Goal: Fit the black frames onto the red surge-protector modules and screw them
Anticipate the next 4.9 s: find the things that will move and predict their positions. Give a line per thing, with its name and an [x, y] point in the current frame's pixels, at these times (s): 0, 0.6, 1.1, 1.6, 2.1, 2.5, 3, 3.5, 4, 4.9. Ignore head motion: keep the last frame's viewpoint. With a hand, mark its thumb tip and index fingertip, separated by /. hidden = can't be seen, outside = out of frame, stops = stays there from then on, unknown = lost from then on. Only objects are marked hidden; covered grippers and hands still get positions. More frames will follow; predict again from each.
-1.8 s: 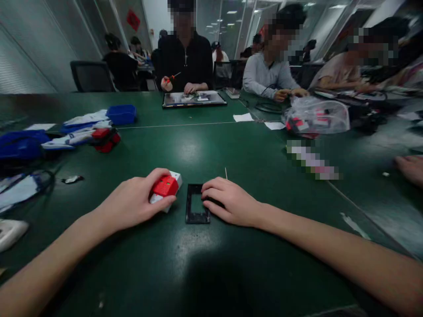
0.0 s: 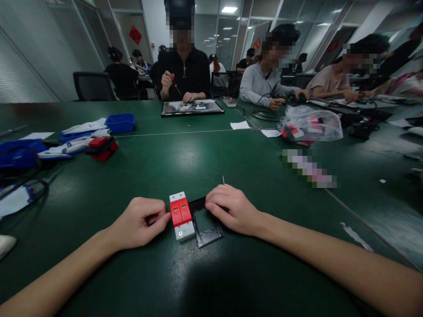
red and white surge-protector module: [181, 216] [181, 215] [179, 218] [185, 234] [186, 233] [187, 224] [187, 223] [188, 223] [186, 224] [190, 215]
black rectangular frame: [206, 221] [205, 221] [205, 220] [208, 221] [209, 222] [209, 222] [210, 221] [215, 210] [214, 206] [213, 177]
small black mounting bracket: [152, 219] [160, 225] [160, 225] hidden hidden hidden hidden hidden hidden hidden
left hand: [167, 215]/[153, 229] [180, 223]/[184, 201] [179, 225]/[185, 203] [182, 251]/[193, 227] [184, 251]/[194, 210] [184, 255]/[190, 203] [184, 255]/[191, 202] [185, 254]/[191, 201] [182, 257]/[188, 192] [186, 244]/[184, 185]
right hand: [207, 206]/[206, 213] [208, 200]/[203, 196] [207, 201]/[206, 202] [207, 200]/[206, 203] [208, 200]/[205, 203] [208, 200]/[205, 204] [209, 198]/[206, 200] [213, 188]/[211, 191] [214, 184]/[212, 187] [224, 172]/[221, 165]

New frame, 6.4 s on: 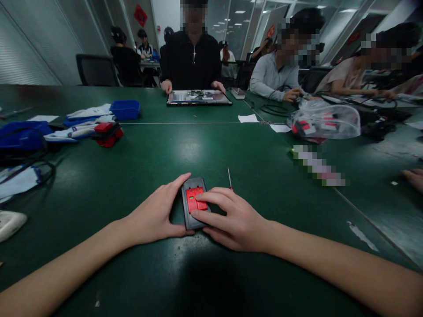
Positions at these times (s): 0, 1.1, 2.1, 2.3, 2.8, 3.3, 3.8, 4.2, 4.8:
red and white surge-protector module: [196, 202] [196, 204] [195, 210] [195, 209] [197, 206] [197, 204] [200, 200] [201, 200] [194, 193]
black rectangular frame: [196, 204] [197, 208] [195, 205] [195, 206] [197, 209] [198, 204] [200, 200] [201, 200] [188, 194]
left hand: [192, 231]/[190, 173] [190, 234]/[192, 179] [186, 231]/[193, 183] [185, 231]/[193, 182] [182, 227]/[196, 187] [181, 217]/[192, 180] [179, 210]/[179, 208] [190, 241]/[188, 201] [179, 206]/[190, 185]
right hand: [209, 228]/[195, 216] [207, 231]/[198, 194] [212, 237]/[202, 221] [213, 232]/[204, 205] [211, 222]/[202, 187] [210, 219]/[205, 183] [208, 215]/[208, 182] [207, 218]/[211, 186] [213, 216]/[204, 194]

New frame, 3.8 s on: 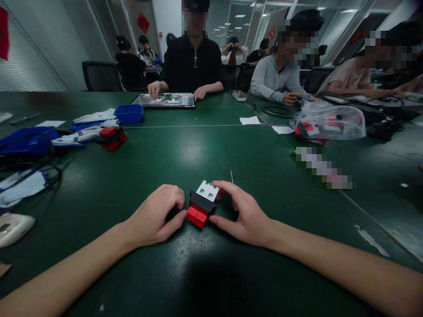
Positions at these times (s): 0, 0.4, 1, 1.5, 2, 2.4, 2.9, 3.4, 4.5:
red and white surge-protector module: [203, 203] [204, 203] [197, 196] [188, 191] [182, 189] [197, 199] [199, 195] stops
black rectangular frame: [203, 203] [204, 203] [191, 197] [180, 187] [174, 185] [193, 191] [196, 187] stops
left hand: [182, 213]/[183, 211] [194, 245]/[192, 204] [182, 209]/[193, 188] [186, 211]/[187, 169] [191, 201]/[182, 169] [192, 209]/[200, 185] [196, 208]/[201, 180] [200, 223]/[200, 179] [197, 229]/[198, 179]
right hand: [212, 218]/[211, 185] [211, 221]/[215, 189] [217, 220]/[208, 197] [214, 231]/[196, 209] [211, 236]/[196, 227] [209, 243]/[192, 231] [195, 253]/[179, 237] [202, 235]/[195, 238] [206, 220]/[199, 216]

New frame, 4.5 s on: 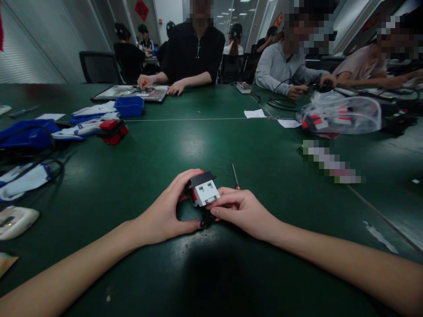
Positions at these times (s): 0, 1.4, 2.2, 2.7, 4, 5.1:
red and white surge-protector module: [204, 189] [204, 190] [202, 191] [202, 192] [203, 193] [204, 203]
black rectangular frame: [202, 180] [200, 180] [199, 180] [199, 181] [199, 182] [191, 191]
small black mounting bracket: [207, 218] [203, 208] [202, 210] [201, 211] [208, 208] [209, 208]
left hand: [201, 223]/[202, 173] [198, 211]/[200, 173] [197, 214]/[202, 174] [194, 214]/[202, 178] [197, 215]/[202, 179] [207, 207]/[202, 183]
right hand: [211, 214]/[204, 210] [210, 212]/[203, 210] [211, 214]/[202, 211] [211, 217]/[201, 213] [217, 207]/[215, 205] [216, 210]/[218, 205]

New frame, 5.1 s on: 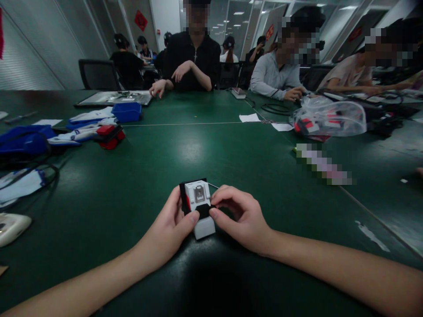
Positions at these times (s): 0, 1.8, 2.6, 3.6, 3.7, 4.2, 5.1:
red and white surge-protector module: [199, 206] [191, 191] stops
black rectangular frame: [186, 194] [182, 183] stops
small black mounting bracket: [204, 210] [194, 193] stops
small red-handled screwdriver: [216, 187] [230, 219] [238, 219] stops
left hand: [202, 209]/[197, 186] [203, 191]/[194, 180] [203, 194]/[195, 179] stops
right hand: [210, 212]/[212, 207] [249, 262]/[242, 278] [244, 239]/[238, 232] [245, 234]/[233, 227] [245, 232]/[233, 225] [244, 227]/[234, 224] [247, 230]/[236, 225]

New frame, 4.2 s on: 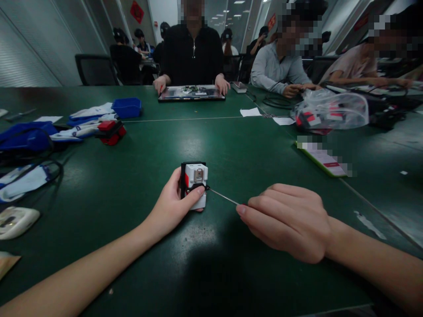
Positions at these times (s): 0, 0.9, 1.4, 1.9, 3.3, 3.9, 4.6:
small red-handled screwdriver: [240, 205] [239, 206] [240, 206] [240, 207] [239, 214] [229, 218] [229, 219]
right hand: [246, 216]/[236, 212] [249, 218]/[239, 213] [249, 220]/[239, 215] [250, 222]/[239, 214] [247, 228]/[241, 226] [240, 234]/[232, 231] [242, 239]/[229, 232]

